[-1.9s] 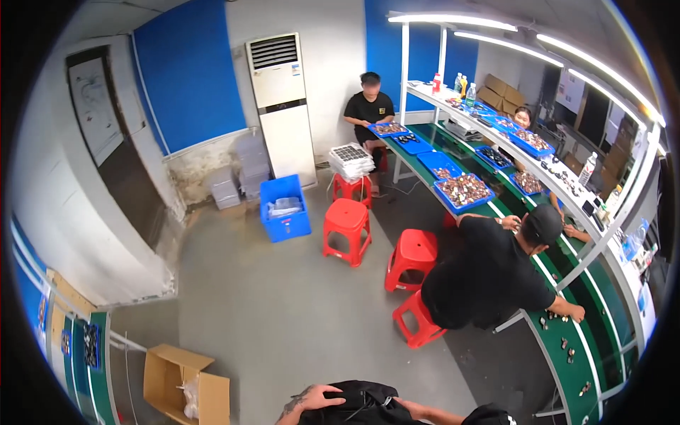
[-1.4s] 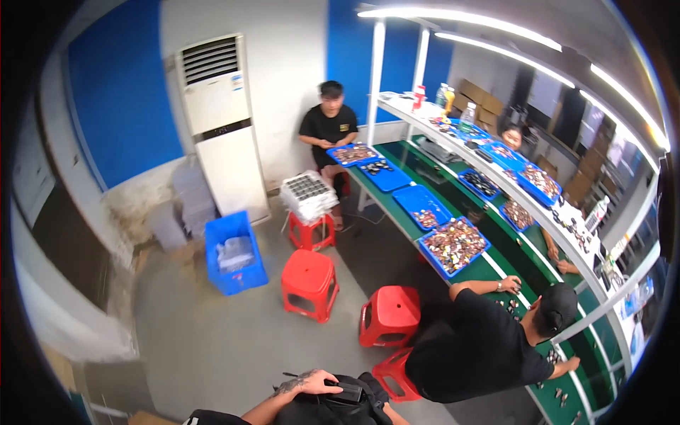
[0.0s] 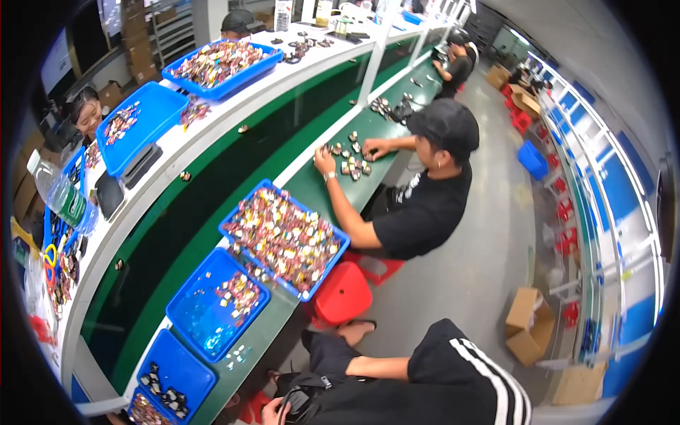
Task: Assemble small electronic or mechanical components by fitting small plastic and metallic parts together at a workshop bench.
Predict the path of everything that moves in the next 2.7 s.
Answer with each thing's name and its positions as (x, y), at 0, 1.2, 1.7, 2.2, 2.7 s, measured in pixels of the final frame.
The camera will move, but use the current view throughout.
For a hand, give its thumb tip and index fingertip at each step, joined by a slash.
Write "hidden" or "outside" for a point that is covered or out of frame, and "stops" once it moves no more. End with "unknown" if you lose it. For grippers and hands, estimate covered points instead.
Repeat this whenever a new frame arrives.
red plastic stool: (327, 382) (327, 382) (327, 382) (318, 374) (290, 352)
left hand: (290, 403)/(287, 397) (291, 394)/(288, 391) (325, 412)/(313, 406) (315, 403)/(305, 402) (306, 376)/(294, 375)
right hand: (326, 381)/(323, 370) (340, 373)/(338, 367) (313, 342)/(314, 346) (278, 365)/(279, 365) (266, 341)/(263, 334)

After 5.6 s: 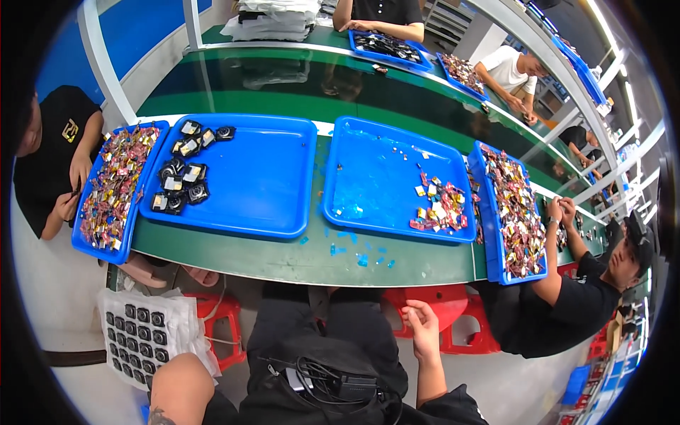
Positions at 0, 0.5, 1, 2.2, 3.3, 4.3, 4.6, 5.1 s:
small red circuit board with battery: hidden hidden (449, 208) (363, 160) (376, 185) (382, 196) (361, 174) (387, 187)
right hand: (408, 310)/(408, 302) (446, 232)/(451, 224) (450, 213)/(448, 208) (415, 224)/(418, 223) (382, 313)/(383, 312) (393, 173)/(388, 187) (389, 166)/(385, 155) (402, 154)/(396, 161)

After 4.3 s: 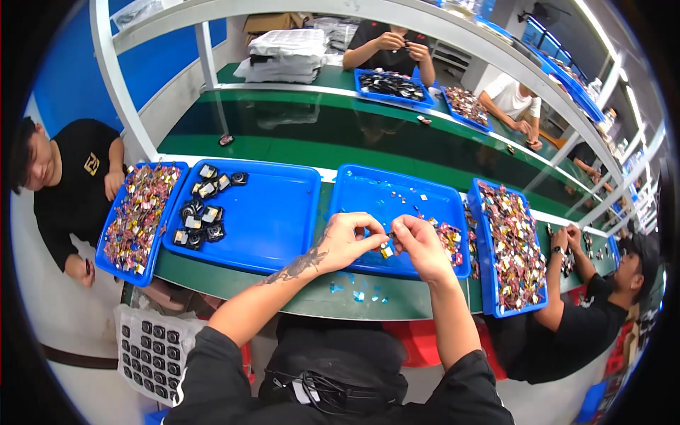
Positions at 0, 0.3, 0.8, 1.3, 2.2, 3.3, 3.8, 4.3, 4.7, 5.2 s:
black watch casing: (223, 183) (223, 183) (223, 183) (270, 179) (364, 199) (371, 206) (365, 194) (360, 207) (365, 209) (364, 203)
small red circuit board with battery: (385, 243) (354, 217) (379, 228) (361, 231) (372, 205) (390, 207) (371, 201) (366, 211) (366, 216) (361, 220)
left hand: (383, 237)/(382, 235) (370, 217)/(368, 217) (279, 194)/(272, 175) (281, 199)/(273, 175) (352, 222)/(356, 207) (353, 235)/(359, 218) (349, 230)/(362, 215) (350, 239)/(357, 228) (357, 241)/(363, 239) (359, 239)/(365, 221)
right hand: (394, 223)/(390, 235) (393, 214)/(391, 204) (403, 205)/(398, 211) (380, 238)/(377, 236) (369, 226)/(367, 213) (365, 227)/(379, 228) (373, 234)/(374, 225) (370, 232)/(371, 231) (373, 236)/(379, 226) (369, 236)/(386, 216)

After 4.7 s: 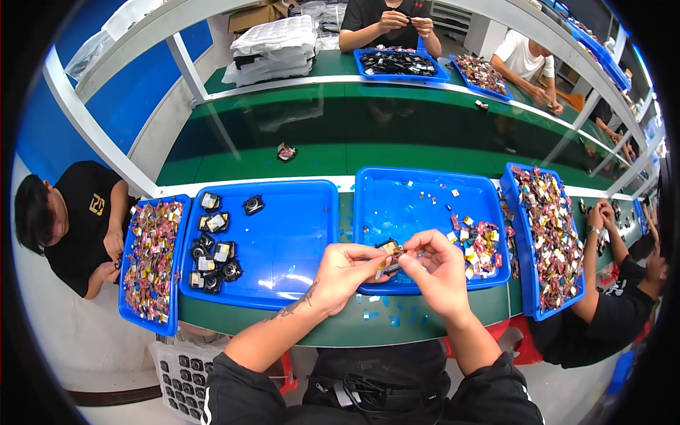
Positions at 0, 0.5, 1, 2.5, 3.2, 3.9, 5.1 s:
black watch casing: (389, 250) (388, 243) (374, 227) (485, 161) stops
black watch casing: (253, 204) (253, 204) (253, 204) (363, 212) (375, 236) (370, 244) (371, 241)
small red circuit board with battery: (391, 263) (385, 268) (372, 244) (487, 163) stops
small red circuit board with battery: (413, 263) (413, 263) (413, 263) (406, 246) (402, 262) (398, 263) (399, 268)
left hand: (383, 261)/(389, 256) (385, 261)/(389, 239) (373, 243)/(370, 212) (366, 233)/(385, 221) (398, 267)/(395, 258) stops
right hand: (400, 258)/(406, 245) (396, 255)/(413, 230) (398, 229)/(401, 200) (418, 256)/(423, 249) (412, 251)/(406, 255) (407, 251)/(401, 261) (413, 246)/(407, 250)

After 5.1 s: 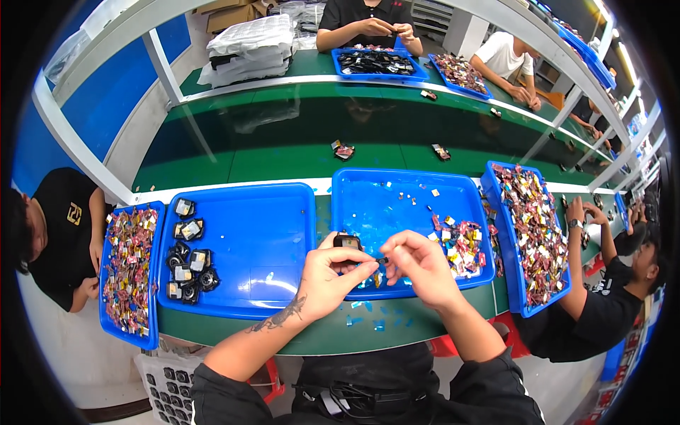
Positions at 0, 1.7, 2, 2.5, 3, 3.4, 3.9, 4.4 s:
black watch casing: (347, 244) (365, 238) (366, 240) (368, 244) (362, 237) (359, 247) stops
small red circuit board with battery: (378, 272) (364, 258) (365, 264) (364, 269) (359, 265) (375, 267) (381, 269) (375, 273)
left hand: (372, 269)/(371, 260) (362, 258)/(365, 228) (361, 261)/(364, 227) (360, 263)/(364, 233) (351, 249)/(353, 223) (356, 263)/(373, 241) (366, 271)/(376, 251) (360, 266)/(369, 247)
right hand: (392, 248)/(386, 253) (369, 253)/(369, 243) (371, 255)/(372, 248) (371, 259)/(377, 256) (356, 279)/(377, 250) (384, 265)/(383, 251) (394, 271)/(389, 261) (385, 277)/(385, 269)

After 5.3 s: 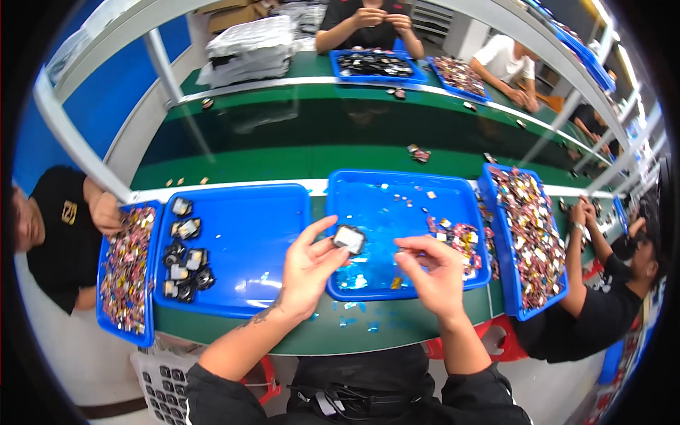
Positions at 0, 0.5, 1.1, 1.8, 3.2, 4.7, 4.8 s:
black watch casing: (350, 239) (356, 244) (365, 247) (366, 246) (362, 252) (369, 269) (369, 273)
small red circuit board with battery: (401, 272) (390, 272) (374, 271) (370, 271) (363, 281) (378, 285) (377, 290)
left hand: (346, 253)/(337, 217) (348, 251)/(351, 228) (359, 262)/(361, 234) (358, 265)/(363, 235) (348, 260)/(353, 237) (366, 285)/(372, 276) (367, 287)/(373, 279)
right hand: (397, 258)/(396, 244) (387, 264)/(392, 255) (373, 262)/(374, 254) (373, 258)/(369, 248) (369, 257)/(376, 231) (394, 281)/(392, 276) (393, 284)/(388, 276)

